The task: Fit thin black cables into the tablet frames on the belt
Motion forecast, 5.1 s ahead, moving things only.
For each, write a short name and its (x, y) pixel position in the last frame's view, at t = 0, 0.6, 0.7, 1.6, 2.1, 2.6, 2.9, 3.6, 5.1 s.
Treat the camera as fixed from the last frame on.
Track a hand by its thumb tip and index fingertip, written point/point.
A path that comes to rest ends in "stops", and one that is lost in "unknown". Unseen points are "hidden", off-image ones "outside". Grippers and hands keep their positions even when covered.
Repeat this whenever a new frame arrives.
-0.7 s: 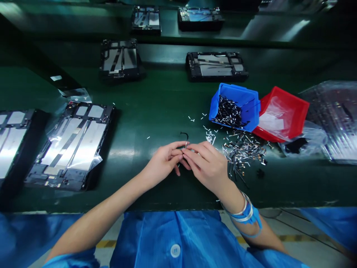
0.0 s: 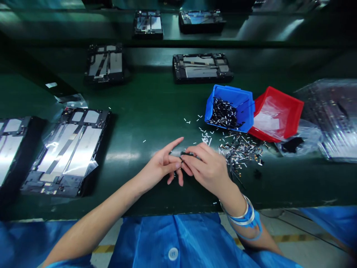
thin black cable: (184, 155) hidden hidden (209, 149) (189, 163) (152, 162) (153, 160) (152, 160) hidden
black tablet frame with silver panels: (202, 68) (201, 59) (202, 58) (189, 64) (173, 169) (169, 168) stops
left hand: (185, 165)/(182, 139) (175, 77)/(171, 67) (175, 75)/(171, 66) (160, 84)/(154, 83) (172, 247)/(180, 226) (131, 185)/(137, 177) (131, 186)/(145, 172) (134, 182)/(146, 170) (153, 190)/(157, 170)
right hand: (188, 156)/(182, 160) (205, 149)/(192, 148) (206, 149)/(193, 148) (216, 147)/(204, 151) (191, 153)/(192, 145) (151, 156)/(151, 151) (151, 154)/(149, 151) (152, 151)/(154, 152) (169, 152)/(156, 150)

